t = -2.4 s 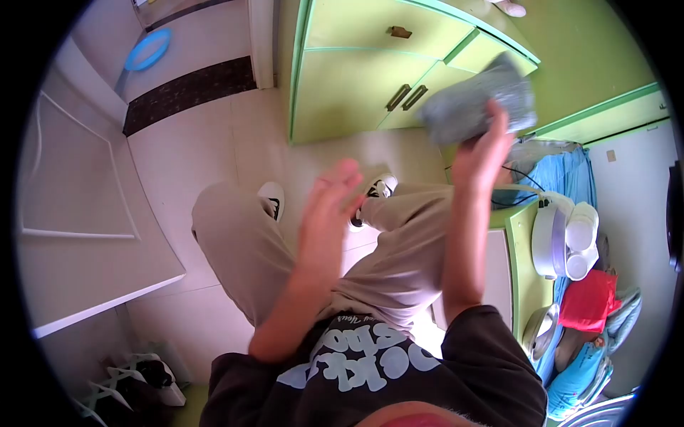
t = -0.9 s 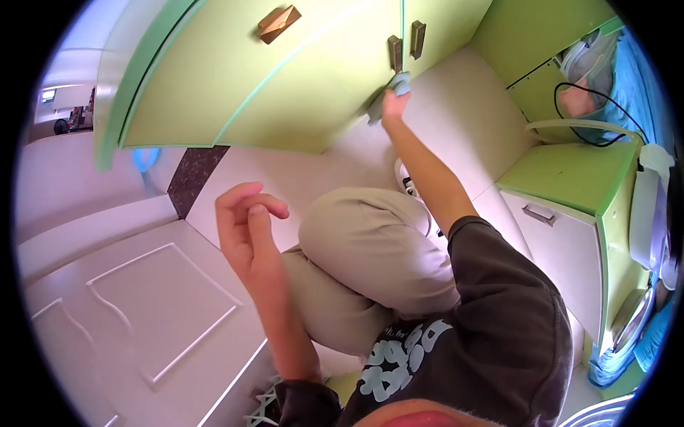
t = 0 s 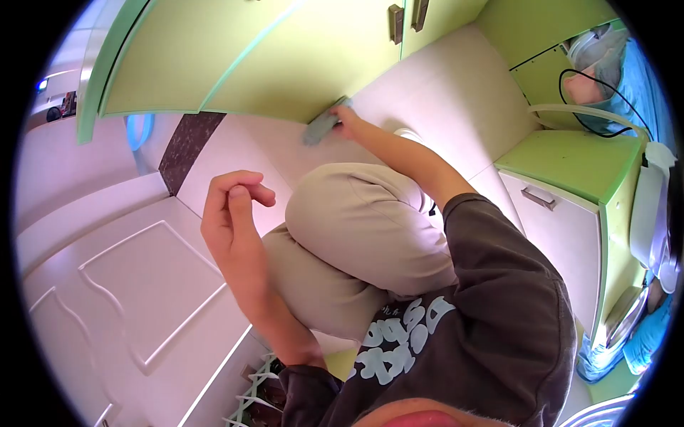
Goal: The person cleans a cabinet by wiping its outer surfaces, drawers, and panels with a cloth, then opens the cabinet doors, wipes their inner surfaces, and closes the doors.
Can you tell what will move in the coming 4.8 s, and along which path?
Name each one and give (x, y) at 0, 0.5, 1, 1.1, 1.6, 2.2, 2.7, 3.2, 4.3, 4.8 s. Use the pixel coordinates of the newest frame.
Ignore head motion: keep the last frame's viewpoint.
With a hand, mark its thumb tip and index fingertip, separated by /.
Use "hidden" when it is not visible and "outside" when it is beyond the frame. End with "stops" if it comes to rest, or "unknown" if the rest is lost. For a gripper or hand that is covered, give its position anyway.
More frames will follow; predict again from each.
blue-grey cleaning cloth: (324, 122) (446, 32) outside outside outside outside outside (436, 27) (414, 53) (413, 53)
left hand: (240, 184)/(259, 178) (243, 176)/(264, 171) (251, 177)/(270, 174) (254, 179)/(273, 176) (239, 181)/(258, 181) (189, 151)/(213, 148) (142, 174)/(153, 167) (147, 170)/(166, 180) (178, 116)/(199, 124) (179, 149)/(191, 138)
right hand: (328, 109)/(328, 106) (449, 25)/(461, 21) (396, 1)/outside (393, 13)/outside outside outside outside (432, 38)/(436, 25) (418, 53)/(419, 46) (410, 57)/(410, 53)

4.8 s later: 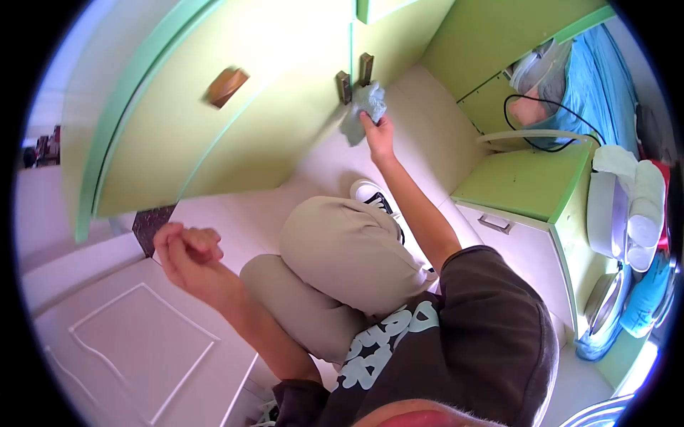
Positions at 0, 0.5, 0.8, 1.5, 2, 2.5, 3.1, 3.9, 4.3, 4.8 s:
blue-grey cleaning cloth: (363, 110) (363, 59) (360, 63) (368, 75) (366, 88) (371, 118) (361, 100) (360, 98) (330, 66) (274, 124)
left hand: (171, 236)/(181, 227) (175, 234)/(185, 223) (175, 244)/(184, 235) (176, 252)/(186, 244) (186, 232)/(196, 223) (180, 255)/(188, 246) (195, 253)/(207, 249) (193, 258)/(202, 250) stops
right hand: (361, 114)/(360, 110) (362, 69)/(365, 60) (359, 79)/(359, 65) (367, 89)/(368, 82) (363, 102)/(364, 91) (373, 125)/(374, 113) (359, 103)/(360, 92) (365, 99)/(365, 88) (328, 82)/(325, 64) (298, 128)/(276, 120)

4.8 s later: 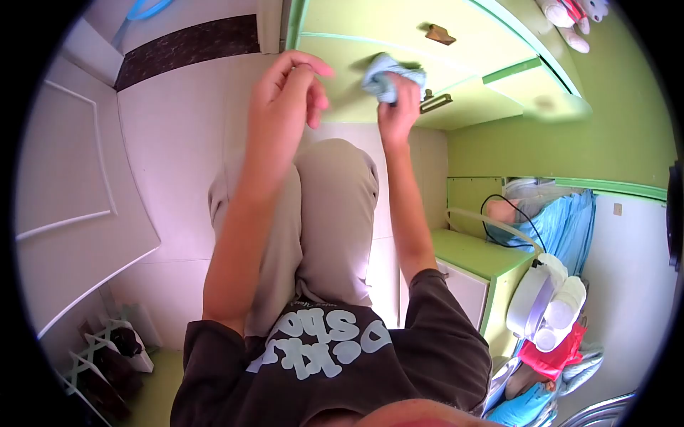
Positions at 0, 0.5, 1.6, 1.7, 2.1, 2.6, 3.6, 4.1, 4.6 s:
blue-grey cleaning cloth: (389, 76) (350, 71) (367, 117) (349, 119) (378, 123) (418, 140) (429, 233) (420, 222) (420, 229)
light green cabinet door with metal handle: (353, 85) (353, 85) (353, 85) (353, 85) (353, 85) (353, 85) (353, 85) (353, 85) (371, 79)
left hand: (309, 70)/(327, 75) (304, 71)/(323, 74) (285, 68)/(305, 72) (280, 66)/(299, 71) (289, 62)/(306, 71) (339, 41)/(349, 42) (353, 85)/(388, 79) (387, 112)/(393, 97) (419, 122)/(419, 103)
right hand: (397, 94)/(398, 76) (354, 88)/(343, 76) (361, 125)/(368, 116) (351, 126)/(352, 115) (380, 124)/(386, 121) (427, 145)/(434, 142) (424, 232)/(422, 225) (411, 220)/(402, 213) (403, 224)/(400, 218)

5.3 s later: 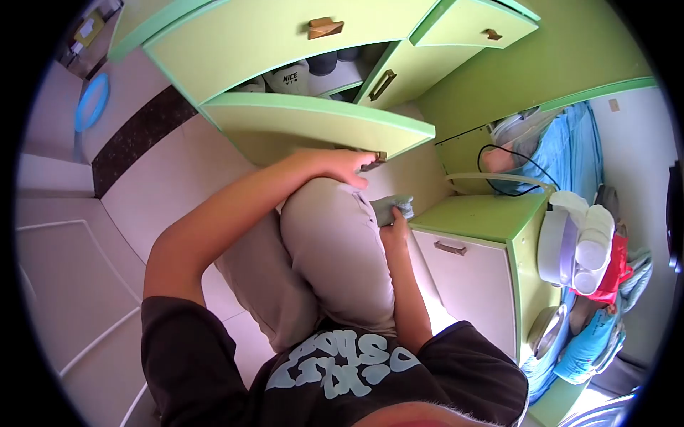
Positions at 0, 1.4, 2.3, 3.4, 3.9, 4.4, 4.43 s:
blue-grey cleaning cloth: (392, 208) (418, 157) (339, 191) (326, 181) (316, 191) (312, 162) (317, 172)
light green cabinet door with metal handle: (315, 126) (333, 143) (336, 180) (287, 215) (289, 211) hidden hidden
left hand: (364, 187)/(373, 167) (375, 200)/(368, 197) (365, 225)/(363, 222) (329, 269)/(321, 260) (329, 275)/(323, 265) unknown
right hand: (393, 207)/(395, 202) (430, 169)/(429, 153) (337, 191)/(334, 181) (327, 180)/(316, 171) (310, 183)/(309, 179) (312, 160)/(298, 146) (318, 169)/(305, 155)

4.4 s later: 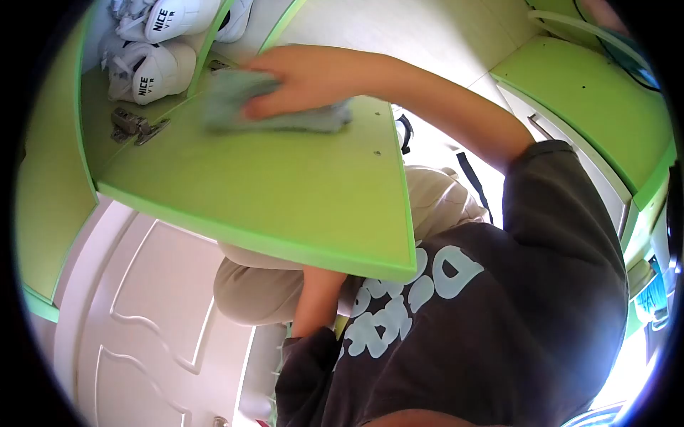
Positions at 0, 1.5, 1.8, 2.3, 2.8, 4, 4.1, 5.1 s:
blue-grey cleaning cloth: (267, 109) (305, 64) (259, 72) (124, 153) (316, 67) (391, 289) (399, 275) (144, 241)
light green cabinet door with metal handle: hidden hidden hidden (282, 158) (259, 150) (258, 119) (261, 119) (259, 104)
right hand: (254, 118)/(244, 91) (285, 66)/(292, 59) (241, 76)/(243, 67) (118, 178)/(117, 151) (296, 72)/(299, 64) (428, 299)/(382, 298) (441, 291)/(398, 290) (157, 232)/(137, 244)

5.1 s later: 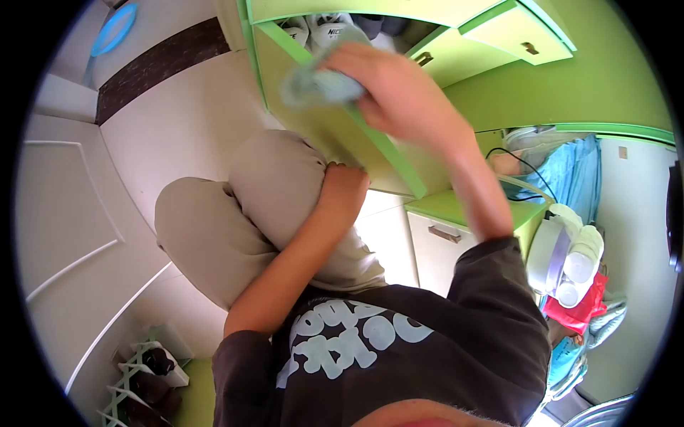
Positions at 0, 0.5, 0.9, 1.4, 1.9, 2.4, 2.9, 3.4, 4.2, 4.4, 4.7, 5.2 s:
blue-grey cleaning cloth: (323, 77) (465, 239) (441, 279) (476, 236) (459, 201) (461, 75) (375, 119) (390, 144) (433, 187) (438, 191) (443, 196) (548, 131)
light green cabinet door with metal handle: (326, 120) (348, 85) (342, 70) (347, 74) (341, 60) (343, 60) (353, 59) (336, 46) (338, 54) stops
light green cabinet door with metal handle: (457, 59) (457, 59) (457, 59) (457, 59) (457, 59) (457, 59) (457, 59) (457, 59) (486, 76) (484, 72) (494, 79) (501, 98)
left hand: (357, 187)/(355, 190) (410, 138)/(405, 135) (399, 124)/(399, 109) (413, 103)/(403, 99) (411, 73)/(401, 75) (407, 92)/(407, 88) (401, 94)/(401, 89) (402, 70)/(396, 69) (424, 85)/(415, 67) (421, 94)/(418, 74) (423, 120)/(429, 95) (440, 151)/(453, 128)
right hand: (364, 89)/(332, 72) (473, 247)/(480, 238) (456, 282)/(459, 274) (493, 241)/(498, 232) (468, 202)/(469, 196) (458, 77)/(464, 66) (379, 112)/(379, 109) (399, 144)/(392, 137) (436, 192)/(437, 183) (435, 199)/(434, 192) (439, 203)/(438, 197) (552, 137)/(558, 131)

